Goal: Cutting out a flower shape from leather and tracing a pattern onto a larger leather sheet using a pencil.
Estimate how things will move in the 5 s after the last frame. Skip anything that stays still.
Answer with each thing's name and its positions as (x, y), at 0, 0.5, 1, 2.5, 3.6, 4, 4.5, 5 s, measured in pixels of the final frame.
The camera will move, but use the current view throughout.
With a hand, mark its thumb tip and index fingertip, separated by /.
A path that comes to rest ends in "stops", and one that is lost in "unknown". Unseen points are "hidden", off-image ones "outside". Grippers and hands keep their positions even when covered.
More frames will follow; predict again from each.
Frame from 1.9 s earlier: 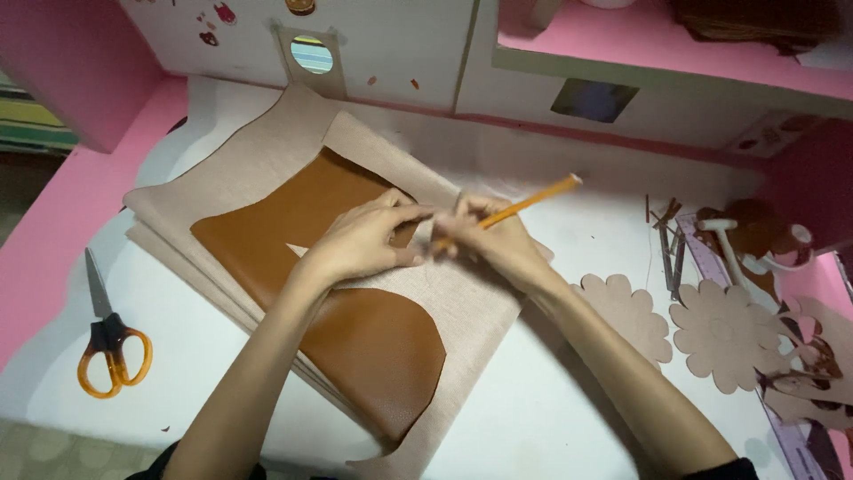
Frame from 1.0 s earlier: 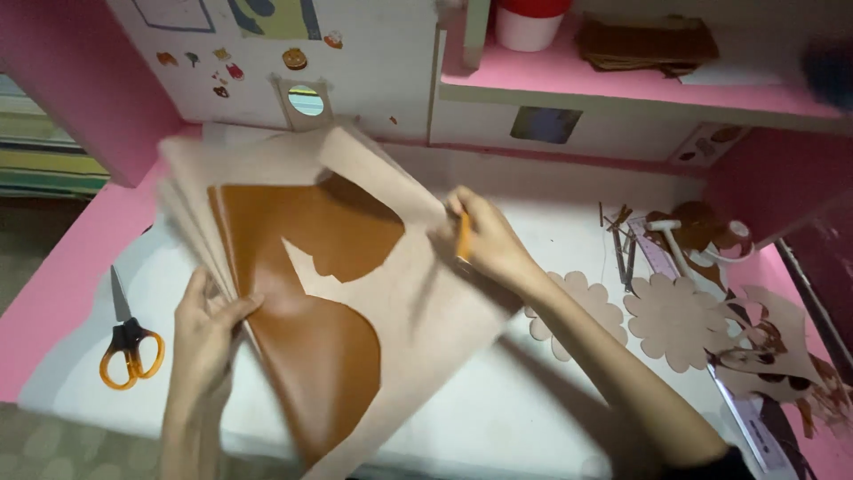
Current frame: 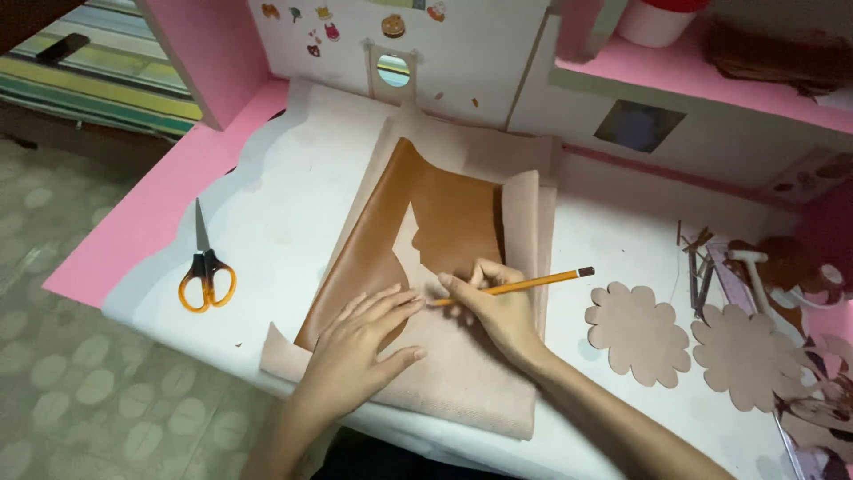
orange pencil: (513, 287) (516, 291) (510, 295) (502, 296) (493, 298) (499, 290) (507, 289) (497, 295)
left hand: (427, 351)/(426, 302) (410, 336)/(428, 303) stops
right hand: (443, 279)/(481, 303) (451, 283)/(483, 314) (446, 294)/(479, 320) (437, 313)/(488, 322) (451, 334)/(490, 331) (440, 314)/(485, 319) (441, 289)/(478, 312) (436, 313)/(485, 322)

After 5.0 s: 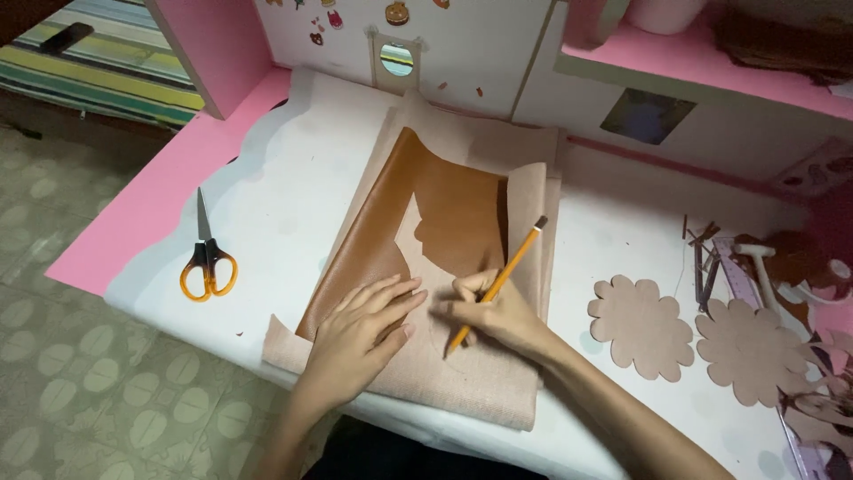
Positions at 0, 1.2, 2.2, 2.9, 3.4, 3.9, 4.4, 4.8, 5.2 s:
orange pencil: (497, 285) (558, 231) (650, 387) (440, 256) (439, 260) (432, 257) stops
large folded brown and beige leather sheet: (429, 267) (431, 261) (480, 261) (468, 256) stops
left hand: (410, 326)/(427, 295) (418, 368)/(401, 338) (355, 273)/(334, 252) (388, 346)/(362, 269) (392, 345)/(365, 272) (391, 351)/(364, 270) (389, 358)/(365, 272) stops
right hand: (436, 303)/(484, 312) (522, 223)/(563, 220) (617, 320)/(606, 359) (372, 257)/(401, 273) (371, 267)/(414, 288) (366, 275)/(412, 287) (369, 278)/(414, 286) (368, 277)/(414, 287) (390, 292)/(421, 287)

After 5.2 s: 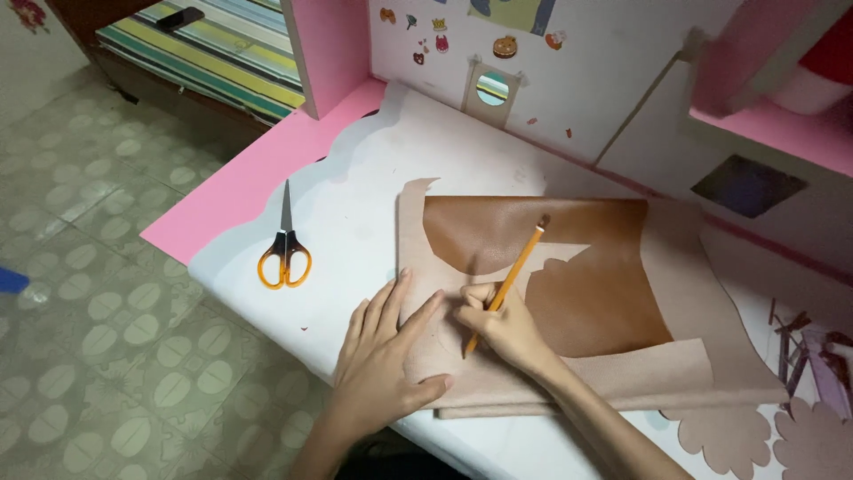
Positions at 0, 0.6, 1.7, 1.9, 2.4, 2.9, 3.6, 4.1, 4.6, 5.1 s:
orange pencil: (505, 287) (740, 258) (778, 420) (786, 457) (543, 236) (541, 251) (536, 245) (525, 248) stops
large folded brown and beige leather sheet: (556, 300) (561, 296) (569, 362) (578, 354) (564, 335) stops
left hand: (447, 383)/(443, 294) (407, 335)/(373, 295) (440, 258)/(439, 251) (436, 276)/(417, 229) (459, 319)/(448, 244) (455, 304)/(447, 244) (447, 292)/(450, 243) stops
right hand: (461, 317)/(495, 318) (698, 220)/(687, 224) outside (741, 353)/(688, 375) (478, 225)/(487, 239) (480, 231)/(503, 264) (472, 236)/(497, 266) (469, 252)/(502, 271) (465, 250)/(498, 271) (463, 256)/(502, 272)

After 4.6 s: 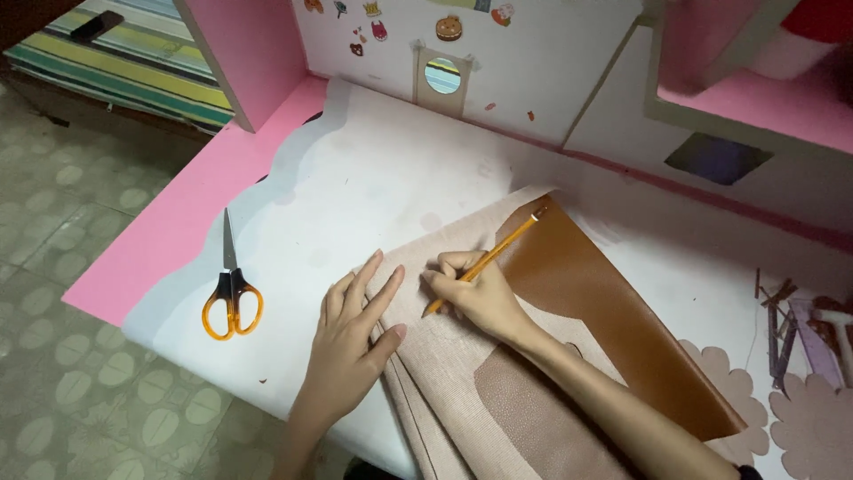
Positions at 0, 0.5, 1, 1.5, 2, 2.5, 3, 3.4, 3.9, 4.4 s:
orange pencil: (485, 261) (481, 261) (480, 261) (496, 260) (489, 262) (489, 266) (481, 261) (480, 262) (544, 215) (518, 260)
right hand: (422, 273)/(461, 293) (420, 282)/(464, 295) (418, 277)/(457, 295) (427, 255)/(458, 284) (421, 262)/(453, 293) (420, 266)/(450, 294) (420, 279)/(456, 300) (417, 283)/(458, 303) (509, 202)/(529, 219) (441, 253)/(452, 254)

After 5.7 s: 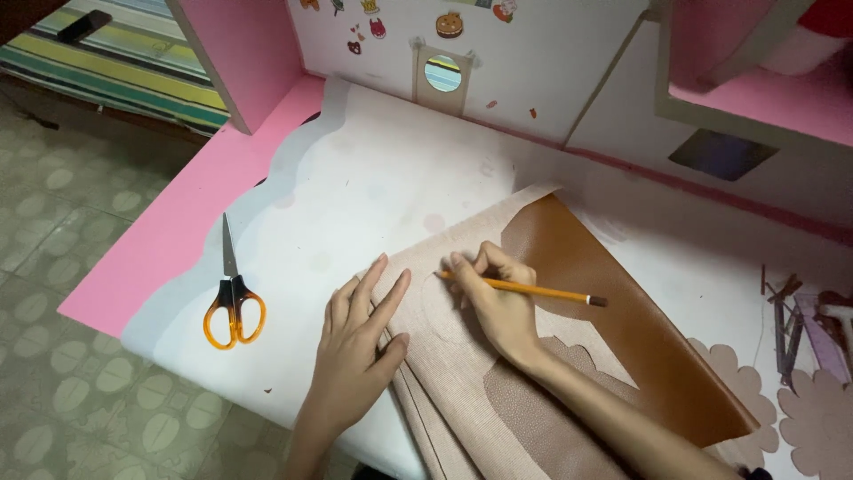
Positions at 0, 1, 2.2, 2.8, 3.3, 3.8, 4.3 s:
orange pencil: (521, 288) (537, 292) (509, 287) (501, 281) (498, 273) (493, 265) (632, 204)
right hand: (453, 257)/(473, 288) (477, 253)/(496, 287) (432, 275)/(463, 303) (429, 286)/(462, 308) (428, 290)/(465, 304) (434, 298)/(477, 299) (556, 182)/(549, 211)

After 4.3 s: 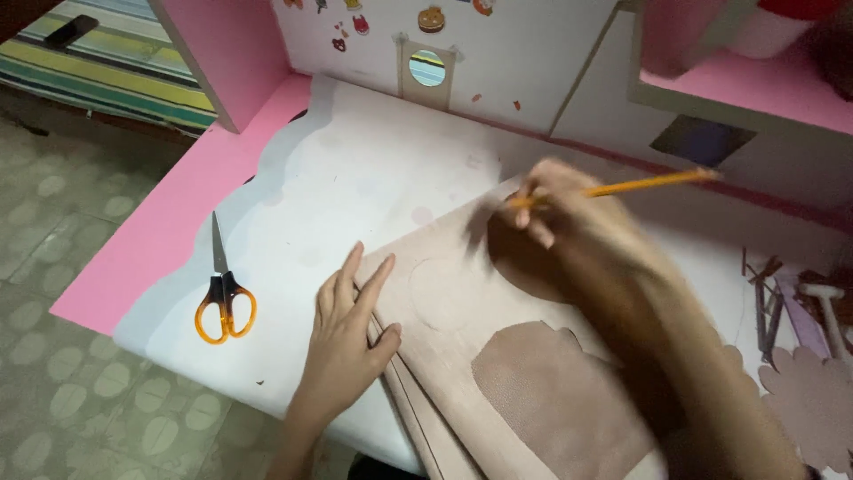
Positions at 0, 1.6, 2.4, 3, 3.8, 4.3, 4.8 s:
orange pencil: (609, 189) (635, 323) (549, 327) (539, 338) (528, 341) stops
left hand: (394, 330)/(392, 260) outside (426, 383)/(440, 343) stops
right hand: (536, 171)/(530, 200) (569, 264)/(561, 274) (471, 312)/(506, 347) (457, 323)/(493, 361) (446, 350)/(492, 379) (447, 360)/(504, 378) (450, 367)/(505, 381)

